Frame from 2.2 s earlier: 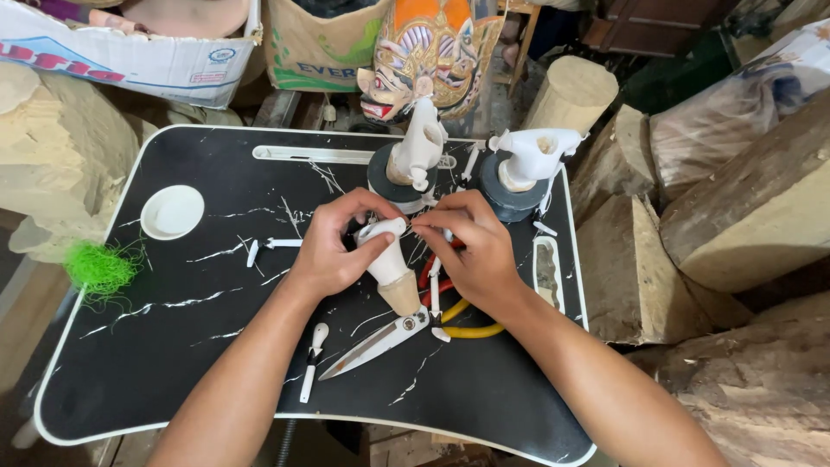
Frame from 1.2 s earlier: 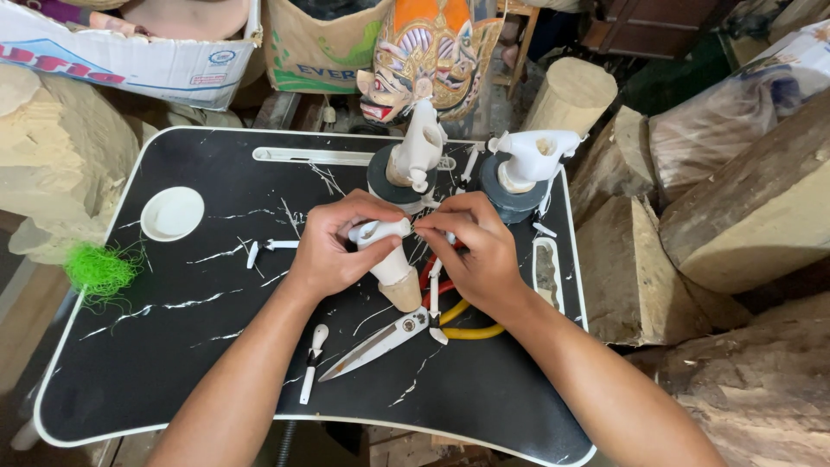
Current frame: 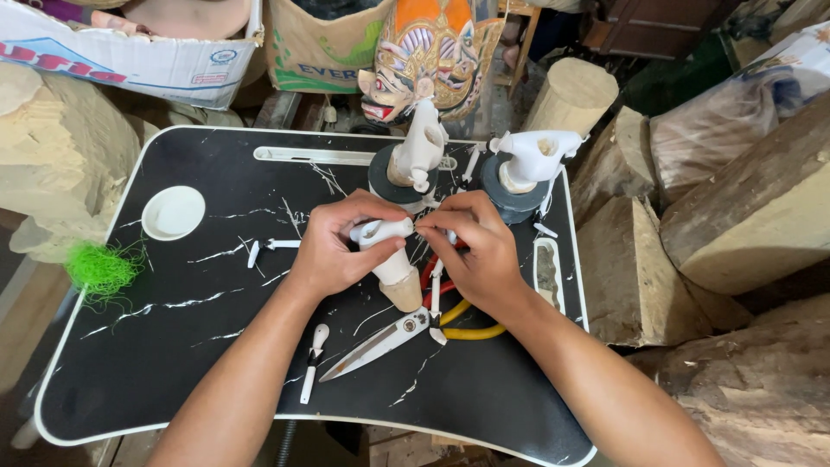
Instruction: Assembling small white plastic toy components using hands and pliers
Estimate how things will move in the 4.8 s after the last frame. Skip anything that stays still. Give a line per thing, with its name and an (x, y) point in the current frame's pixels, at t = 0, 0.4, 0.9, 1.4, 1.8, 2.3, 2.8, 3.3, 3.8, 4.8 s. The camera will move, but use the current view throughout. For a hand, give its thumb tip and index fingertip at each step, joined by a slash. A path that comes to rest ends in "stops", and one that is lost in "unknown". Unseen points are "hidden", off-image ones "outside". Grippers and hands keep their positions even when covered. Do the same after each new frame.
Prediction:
left hand: (405, 245)/(404, 218) (407, 245)/(404, 217) (405, 242)/(404, 216) (407, 241)/(404, 214) (407, 241)/(405, 214) (405, 242)/(405, 214) (409, 237)/(408, 203) (408, 232)/(412, 210) stops
right hand: (425, 224)/(420, 215) (424, 224)/(419, 216) (452, 226)/(419, 199) (431, 226)/(431, 211) (424, 229)/(428, 212) (421, 230)/(430, 212) (420, 231)/(422, 211) (422, 231)/(422, 215) (423, 228)/(422, 215) (431, 220)/(428, 211)

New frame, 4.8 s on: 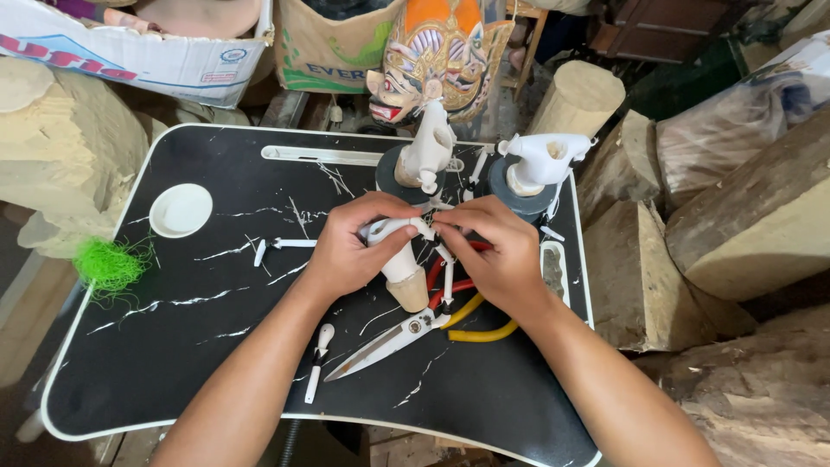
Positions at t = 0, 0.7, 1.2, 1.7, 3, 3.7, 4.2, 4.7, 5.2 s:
white puppet torso with wooden base: (399, 263) (399, 263) (399, 262) (412, 248) (417, 241) (421, 237) (425, 238) (433, 245) (426, 249)
jointed white puppet arm: (449, 279) (449, 278) (450, 283) (454, 274) (470, 300) (475, 292) (474, 290) (489, 297) (477, 275)
left hand: (417, 229)/(418, 213) (417, 233)/(418, 212) (413, 226)/(413, 193) (415, 251)/(392, 184) (409, 236)/(405, 241) (409, 235)/(406, 237) (407, 232)/(407, 234) (411, 234)/(408, 236) (398, 214)/(400, 218)
right hand: (439, 221)/(436, 212) (434, 222)/(426, 215) (417, 233)/(415, 209) (429, 230)/(433, 202) (431, 240)/(433, 220) (433, 235)/(433, 215) (445, 227)/(445, 206) (453, 223)/(451, 204) (442, 211)/(440, 196)

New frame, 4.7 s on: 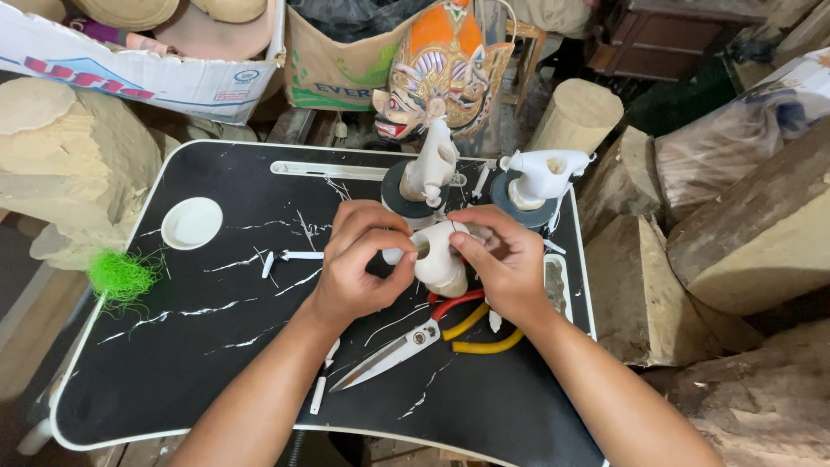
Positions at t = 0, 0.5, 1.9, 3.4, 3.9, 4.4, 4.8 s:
white puppet torso with wooden base: (437, 257) (430, 261) (414, 278) stops
jointed white puppet arm: (492, 309) (481, 292) (477, 307) (486, 326) stops
left hand: (415, 246)/(413, 249) (403, 227)/(405, 231) (420, 229)/(412, 214) (411, 231)/(416, 222) (412, 230)/(416, 223) (404, 230)/(407, 225) (387, 228)/(388, 225)
right hand: (457, 236)/(454, 217) (445, 224)/(443, 210) (428, 244)/(426, 232) (478, 243)/(451, 233) (487, 243)/(463, 238) (472, 240)/(459, 212) (455, 248)/(447, 199)

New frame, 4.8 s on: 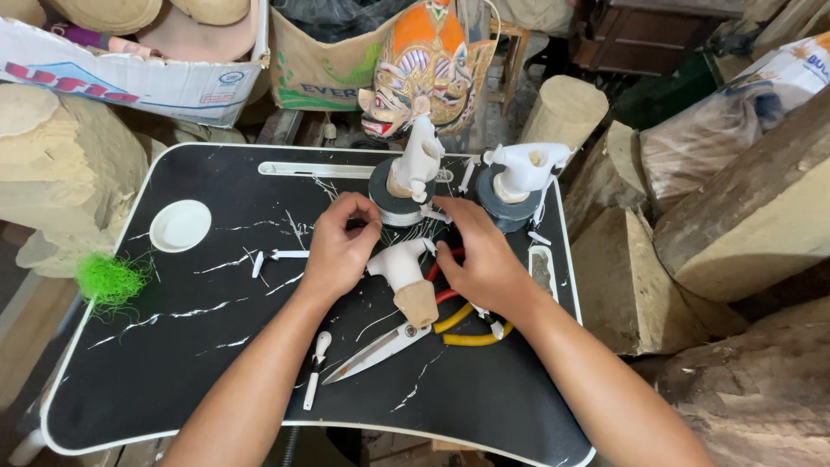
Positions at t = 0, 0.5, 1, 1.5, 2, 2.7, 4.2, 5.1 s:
jointed white puppet arm: (480, 310) (480, 310) (480, 310) (480, 310) (480, 310) (480, 310) (448, 291) (446, 300)
right hand: (443, 242)/(434, 194) (434, 244)/(427, 190) (449, 241)/(440, 182) (461, 246)/(431, 189) (452, 254)/(416, 205) (442, 254)/(412, 208) (430, 278)/(417, 265) (438, 242)/(420, 228)

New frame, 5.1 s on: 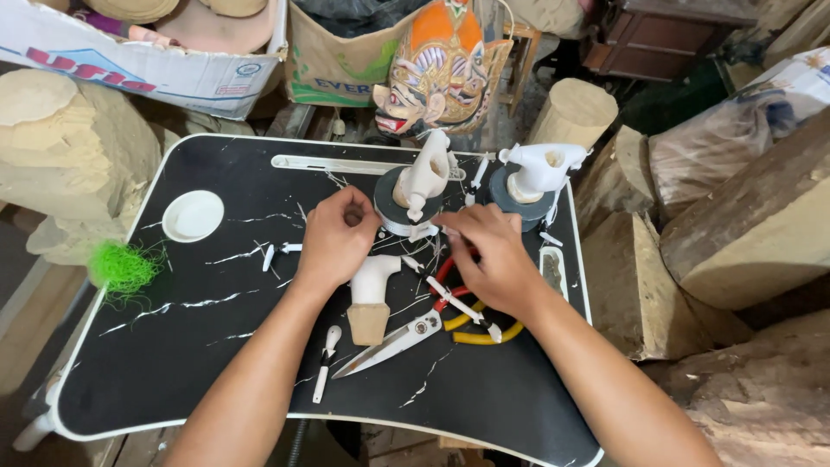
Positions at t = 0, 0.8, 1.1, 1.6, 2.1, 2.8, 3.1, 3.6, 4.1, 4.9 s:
white puppet torso on round grey stand: (416, 185) (416, 185) (416, 185) (434, 190) (441, 183) (447, 195) (438, 202) (425, 188) (403, 173) (409, 181)
thin white string piece: hidden hidden hidden hidden hidden hidden hidden hidden (455, 221) (482, 223)
left hand: (373, 217)/(374, 220) (368, 211)/(370, 204) (369, 212)/(382, 174) (394, 231)/(388, 178) (415, 227)/(402, 181) (424, 247)/(405, 170) (427, 264)/(407, 175) (422, 249)/(395, 168) (409, 228)/(370, 157) (409, 230)/(373, 173)
right hand: (451, 239)/(434, 225) (449, 247)/(437, 209) (447, 237)/(453, 196) (447, 225)/(454, 189) (442, 232)/(456, 194) (428, 246)/(456, 203) (424, 252)/(447, 200) (438, 240)/(456, 180) (467, 229)/(460, 218) (508, 210)/(503, 193)

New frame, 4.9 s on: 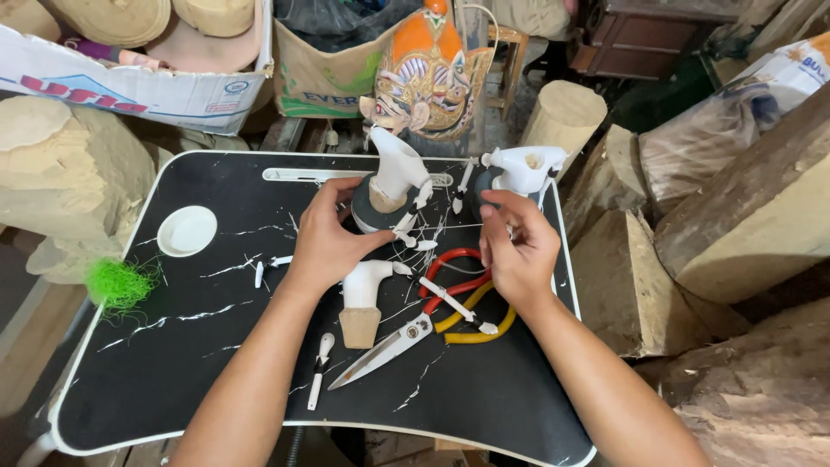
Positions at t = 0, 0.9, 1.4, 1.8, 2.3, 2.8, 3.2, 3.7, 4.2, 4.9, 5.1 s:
white puppet torso with wooden base: (361, 298) (361, 298) (360, 300) (361, 299) (359, 297) (357, 293) (348, 292) (342, 292) (358, 261) (362, 260) (364, 264)
jointed white puppet arm: (446, 297) (446, 297) (446, 297) (446, 297) (439, 288) (434, 281) (412, 274) (401, 277) (431, 264) (439, 259) (438, 260)
thin white string piece: (464, 226) (485, 236) (473, 245) (471, 248) (446, 264) (447, 262) (442, 264) (437, 266) (449, 249) stops
left hand: (396, 235)/(358, 181) (350, 251)/(351, 243) (375, 292)/(369, 252) (382, 293)/(371, 263) (382, 292)/(371, 259) (378, 294)/(367, 248) (372, 297)/(364, 244) (369, 302)/(361, 246) (372, 271)/(372, 214) (368, 278)/(380, 215) (374, 291)/(380, 218)
right hand: (488, 212)/(483, 196) (474, 236)/(441, 217) (461, 245)/(433, 237) (455, 247)/(428, 241) (414, 285)/(412, 261) (417, 279)/(413, 257) (413, 285)/(409, 260) (410, 296)/(406, 265) (417, 270)/(416, 235) (421, 262)/(422, 230) (420, 264)/(421, 232)

